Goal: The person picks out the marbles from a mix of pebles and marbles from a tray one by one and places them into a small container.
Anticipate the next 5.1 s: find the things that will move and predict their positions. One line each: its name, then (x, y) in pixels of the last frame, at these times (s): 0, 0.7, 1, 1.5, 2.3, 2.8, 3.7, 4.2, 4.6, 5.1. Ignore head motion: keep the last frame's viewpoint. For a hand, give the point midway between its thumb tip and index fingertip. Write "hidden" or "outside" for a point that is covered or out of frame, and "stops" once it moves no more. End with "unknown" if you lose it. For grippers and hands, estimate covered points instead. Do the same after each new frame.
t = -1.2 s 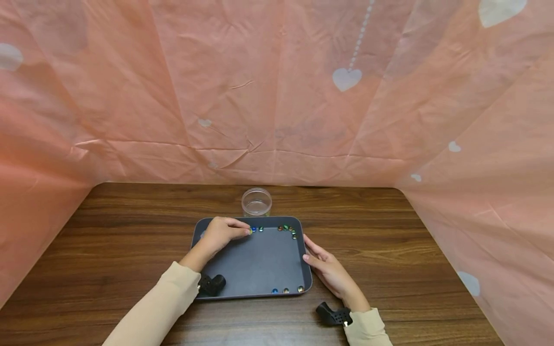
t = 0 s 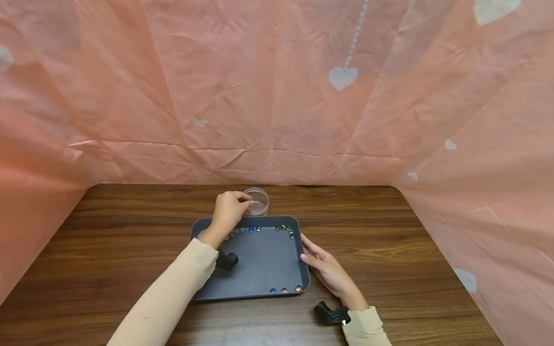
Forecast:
dark blue marble: (251, 229) (251, 229) (251, 229) (254, 230) (260, 217) (260, 203) (256, 202) (263, 204) stops
left hand: (257, 201) (258, 219) (258, 225) (261, 230) (265, 216) (263, 201) (261, 204) (267, 224) (266, 227) (270, 232)

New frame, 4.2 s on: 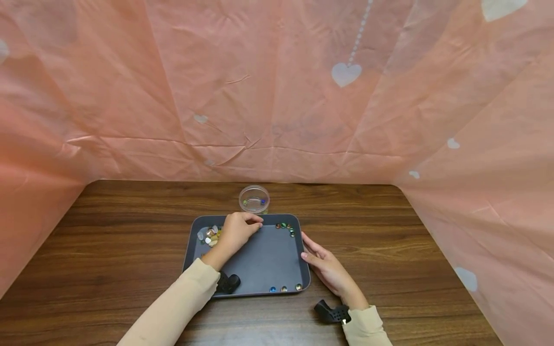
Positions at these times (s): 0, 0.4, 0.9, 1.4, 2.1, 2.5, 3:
teal glass marble: (259, 227) (259, 227) (263, 230) (266, 224) (251, 197) (251, 200) hidden
left hand: (268, 223) (267, 225) (270, 230) (270, 223) (257, 195) (258, 199) unknown

